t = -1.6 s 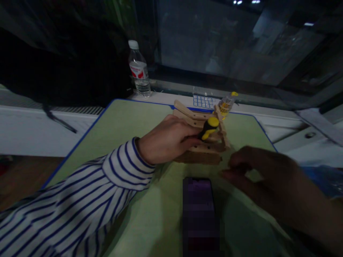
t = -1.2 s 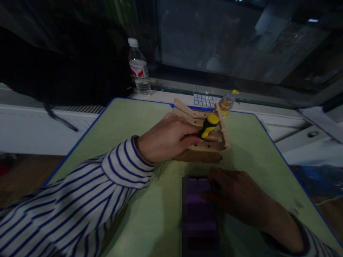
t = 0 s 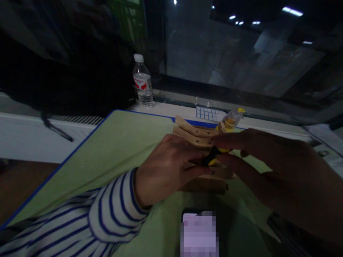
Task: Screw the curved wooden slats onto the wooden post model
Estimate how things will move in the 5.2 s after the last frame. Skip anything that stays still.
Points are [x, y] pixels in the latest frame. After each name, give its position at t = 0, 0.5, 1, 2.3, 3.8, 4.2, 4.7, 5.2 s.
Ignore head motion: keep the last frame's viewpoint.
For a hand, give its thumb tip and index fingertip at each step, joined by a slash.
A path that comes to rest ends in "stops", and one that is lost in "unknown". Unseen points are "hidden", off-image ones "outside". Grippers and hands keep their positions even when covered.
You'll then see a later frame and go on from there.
left hand: [212, 173]/[208, 164] [209, 171]/[210, 173] [212, 170]/[205, 171] [206, 166]/[212, 171] [209, 167]/[211, 173] [209, 168]/[209, 171] [208, 168]/[202, 166] [205, 169]/[203, 170]
right hand: [228, 156]/[212, 152] [222, 163]/[209, 150] [217, 160]/[211, 153] [220, 161]/[201, 145] [225, 160]/[198, 146] [218, 159]/[202, 145] [221, 162]/[205, 139] [220, 161]/[200, 147]

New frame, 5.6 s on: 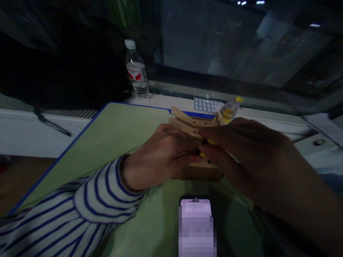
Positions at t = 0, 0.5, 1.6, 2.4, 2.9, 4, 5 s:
left hand: [200, 156]/[200, 161] [204, 158]/[193, 160] [200, 158]/[198, 159] [203, 160]/[201, 159] [202, 158]/[204, 164] [200, 158]/[200, 155] [200, 157]/[201, 158]
right hand: [212, 148]/[193, 133] [210, 152]/[195, 127] [211, 148]/[197, 133] [217, 147]/[196, 145] [218, 148]/[192, 137] [219, 145]/[203, 147] [217, 147]/[206, 148]

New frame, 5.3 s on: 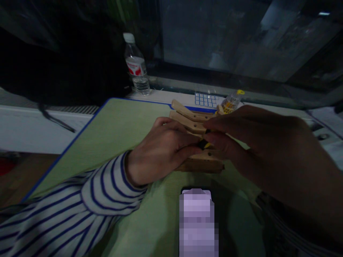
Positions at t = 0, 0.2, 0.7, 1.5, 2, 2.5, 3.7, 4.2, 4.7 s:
yellow and black screwdriver: [206, 141] [204, 142] hidden hidden [275, 205] [255, 194] hidden hidden hidden
wooden model with curved slats: [197, 138] [197, 138] [197, 138] [197, 138] [197, 138] [197, 138] [203, 144] [197, 136] [208, 138]
left hand: [200, 149]/[202, 149] [201, 149]/[204, 149] [199, 149]/[203, 149] [162, 129]/[162, 136] [162, 148]/[161, 147] [163, 150]/[162, 147] [181, 138]/[185, 127] [184, 133]/[184, 128] [174, 125]/[177, 127]
right hand: [217, 137]/[207, 139] [219, 137]/[209, 142] [214, 141]/[205, 137] [268, 185]/[261, 164] [264, 199]/[262, 186] [251, 197]/[249, 185] [217, 151]/[216, 155] [210, 147]/[210, 149] [223, 138]/[222, 139]

